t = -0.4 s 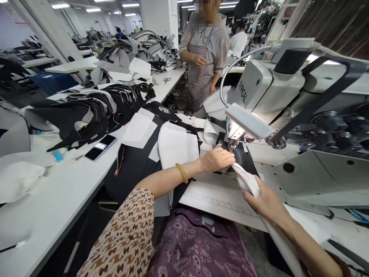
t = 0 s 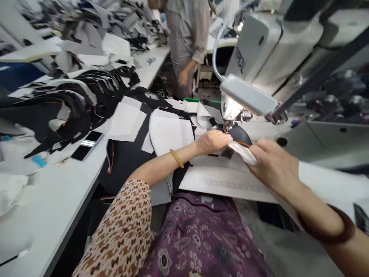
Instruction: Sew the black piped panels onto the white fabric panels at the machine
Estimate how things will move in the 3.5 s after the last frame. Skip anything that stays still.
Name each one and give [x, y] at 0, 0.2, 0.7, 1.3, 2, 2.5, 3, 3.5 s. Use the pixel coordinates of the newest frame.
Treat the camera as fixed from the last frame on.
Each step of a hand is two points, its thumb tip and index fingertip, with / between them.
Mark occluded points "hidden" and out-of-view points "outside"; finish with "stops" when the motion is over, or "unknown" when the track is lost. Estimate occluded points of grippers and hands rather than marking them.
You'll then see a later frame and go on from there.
black and white fabric panel with orange piping: [244, 150] [245, 148] [246, 149] [242, 148] [247, 144] [241, 147] [237, 145] [244, 145]
left hand: [228, 141]/[229, 140] [228, 142]/[229, 140] [226, 145]/[230, 145] [225, 138]/[230, 138] [231, 136]/[223, 136] [226, 139]/[230, 140] [229, 133]/[227, 134] [228, 138]/[227, 140]
right hand: [247, 154]/[250, 157] [247, 151]/[242, 149] [246, 158]/[243, 164] [250, 155]/[244, 154] [246, 143]/[244, 142] [243, 152]/[240, 158] [243, 143]/[239, 145] [235, 147]/[233, 154]

